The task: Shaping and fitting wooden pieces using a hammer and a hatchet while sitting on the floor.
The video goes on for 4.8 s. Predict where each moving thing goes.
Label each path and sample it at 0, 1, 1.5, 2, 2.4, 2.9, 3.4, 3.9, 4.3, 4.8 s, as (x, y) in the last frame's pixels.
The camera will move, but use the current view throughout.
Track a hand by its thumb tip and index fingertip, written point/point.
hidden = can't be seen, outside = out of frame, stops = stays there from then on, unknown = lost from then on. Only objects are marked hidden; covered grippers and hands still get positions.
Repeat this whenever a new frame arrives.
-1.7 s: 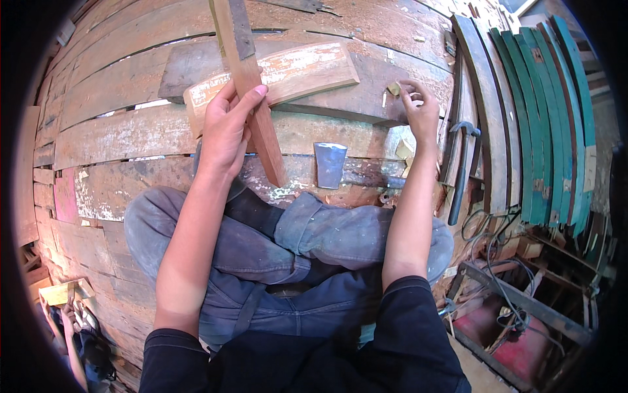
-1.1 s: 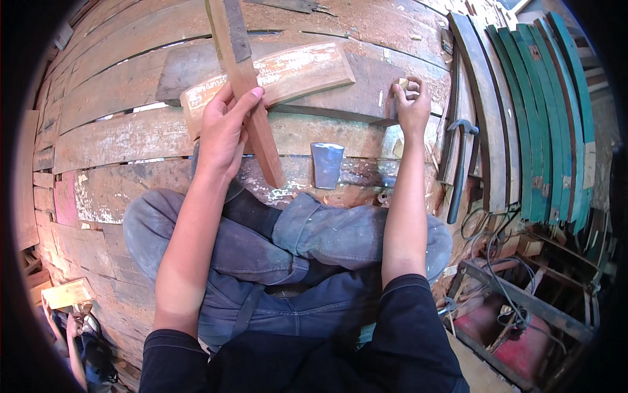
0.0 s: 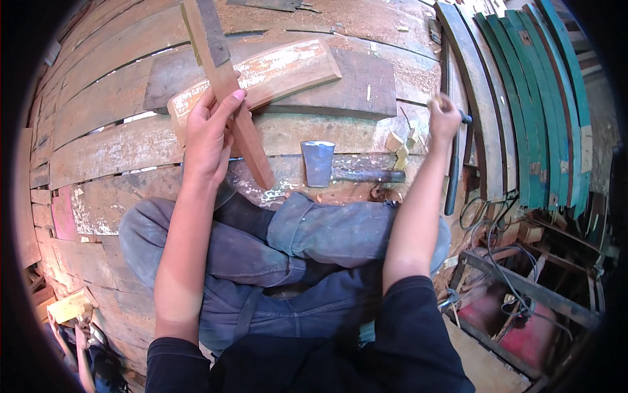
hatchet: (334, 170) (334, 170) (334, 170) (334, 170) (334, 170) (334, 170) (334, 170) (334, 170) (332, 175) (417, 127)
small pointed wood chunk: (435, 100) (363, 76) (361, 86) stops
small wood block: hidden hidden (401, 96) (382, 87) (378, 87) (379, 87) (378, 85) (372, 88) stops
right hand: (434, 102)/(436, 95) (361, 81)/(373, 71) (404, 79)/(395, 84) (387, 81)/(385, 75) (386, 82)/(384, 77) (380, 90)/(381, 79) (380, 88)/(383, 76) (367, 180)/(369, 160) (372, 182)/(380, 161) (413, 163)/(410, 172)

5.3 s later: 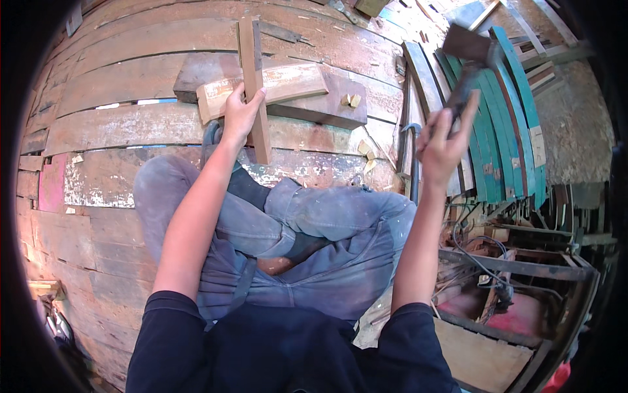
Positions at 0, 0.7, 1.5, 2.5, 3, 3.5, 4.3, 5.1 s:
long wooden stick with dark end: (254, 89) (257, 89) (259, 89) (275, 92) stops
hatchet: (464, 74) (374, 114) (387, 113) (376, 89) (371, 110) stops
left hand: (265, 88)/(262, 85) (269, 90)/(264, 86) (270, 91)/(266, 86) (291, 95)/(286, 96) (286, 100)/(282, 102) (287, 100)/(282, 102) (288, 102)/(284, 102) (289, 100)/(284, 97)
right hand: (444, 109)/(474, 93) (370, 139)/(382, 118) (378, 139)/(391, 125) (371, 115)/(386, 102) (367, 104)/(370, 95) (350, 109)/(352, 101) (366, 113)/(372, 112) (360, 138)/(370, 142)

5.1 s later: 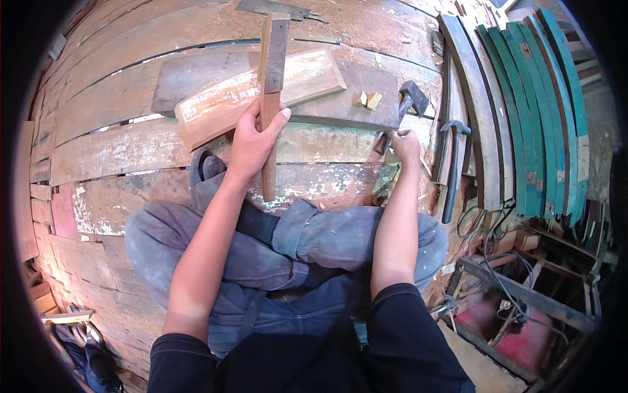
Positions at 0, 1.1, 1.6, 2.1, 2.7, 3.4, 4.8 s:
long wooden stick with dark end: (270, 104) (268, 102) (269, 102) (268, 102) (246, 115) (236, 109) (120, 132)
hatchet: (405, 107) (405, 107) (405, 107) (413, 105) (408, 127) hidden (431, 119)
left hand: (288, 110)/(284, 103) (288, 110)/(283, 108) (288, 110)/(283, 108) (286, 108)/(281, 101) (260, 112)/(258, 106) (251, 104)/(250, 105) (95, 103)/(104, 109)
right hand: (389, 131)/(401, 135) (373, 103)/(377, 89) (414, 109)/(422, 108) (404, 123)/(408, 129) (384, 161)/(380, 167) (588, 175)/(570, 153) (407, 144)/(403, 148)

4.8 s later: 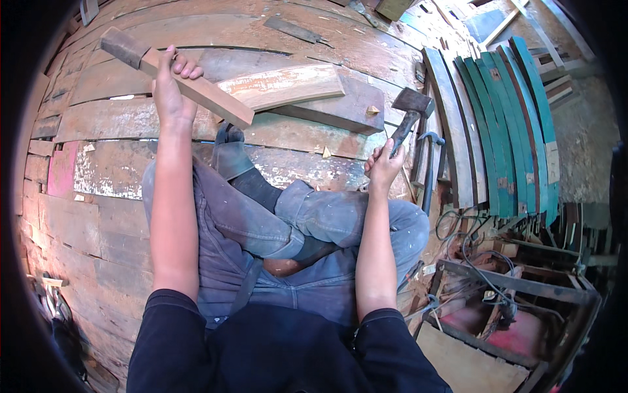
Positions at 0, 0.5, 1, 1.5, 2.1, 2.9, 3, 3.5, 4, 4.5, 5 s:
hatchet: (408, 117) (387, 121) (391, 126) (432, 103) (378, 122) (334, 123) (337, 124) (322, 140) (332, 135) stops
small wood block: (372, 111) (372, 111) (372, 111) (372, 111) (372, 111) (314, 123) (307, 124) hidden hidden hidden hidden
right hand: (391, 140)/(388, 144) (378, 143)/(375, 148) (380, 147)/(379, 155) (419, 141)/(417, 146) (373, 146)/(371, 152) (351, 163)/(359, 150) (353, 163)/(361, 150) (323, 168)/(323, 156) (317, 175)/(329, 149) (329, 167)/(328, 156) (325, 164)/(329, 151)

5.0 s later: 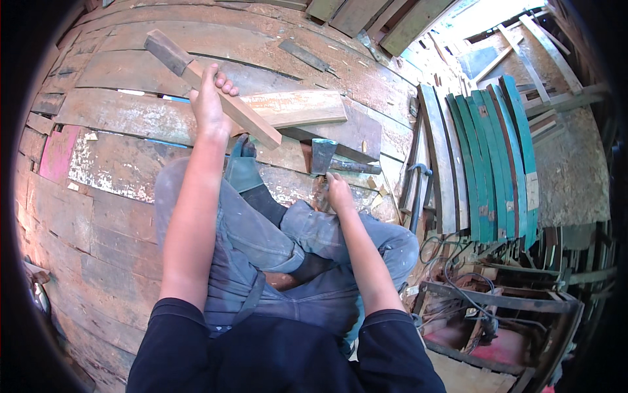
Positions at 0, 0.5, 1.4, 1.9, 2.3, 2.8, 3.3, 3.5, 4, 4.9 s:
long wooden stick with dark end: (214, 88) (212, 89) (186, 85) (192, 86) (198, 86) (199, 87) (204, 87) (207, 86) (207, 87) (210, 91)
small wood block: hidden hidden hidden hidden hidden hidden (343, 133) (357, 134) stops
left hand: (216, 64)/(215, 73) (213, 64)/(213, 73) (182, 55)/(183, 64) (186, 57)/(186, 66) (192, 58)/(192, 68) (197, 59)/(196, 69) (201, 59)/(199, 71) (204, 58)/(203, 70) (204, 59)/(203, 72) (209, 65)/(207, 75)
right hand: (322, 187)/(326, 176) (321, 188)/(318, 183) (270, 166)/(262, 146) (253, 164)/(250, 150) (261, 157)/(260, 146) (271, 155)/(271, 141) (344, 143)/(345, 133) (363, 141)/(355, 132) (359, 141)/(360, 130) (349, 181)/(354, 170)

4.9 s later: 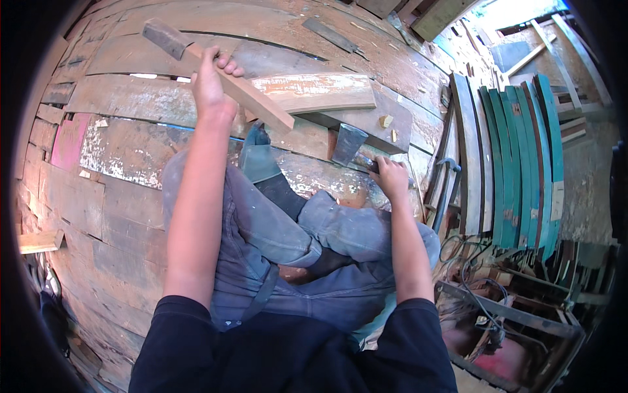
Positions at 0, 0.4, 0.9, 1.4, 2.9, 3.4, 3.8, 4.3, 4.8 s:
long wooden stick with dark end: (220, 74) (217, 72) (221, 78) (226, 76) (229, 83) (234, 82) stops
hatchet: (358, 153) (436, 125) (419, 175) (585, 179) (423, 145) (407, 131) (369, 123) (356, 137) (356, 137)
small wood block: (387, 121) (387, 121) (387, 121) (387, 121) (387, 121) (387, 121) (387, 121) (389, 141) hidden
left hand: (217, 45)/(215, 57) (215, 44)/(216, 54) (221, 48)/(221, 57) (223, 45)/(223, 53) (230, 57)/(229, 65) (232, 49)/(230, 60) (233, 50)/(230, 59) (237, 53)/(233, 63) (237, 55)/(234, 64)
right hand: (374, 171)/(379, 159) (424, 160)/(431, 157) (405, 204)/(404, 207) (562, 169)/(556, 159) (407, 163)/(411, 162) (396, 156)/(408, 146) (373, 152)/(385, 140) (373, 152)/(373, 139) (382, 174)/(391, 171)

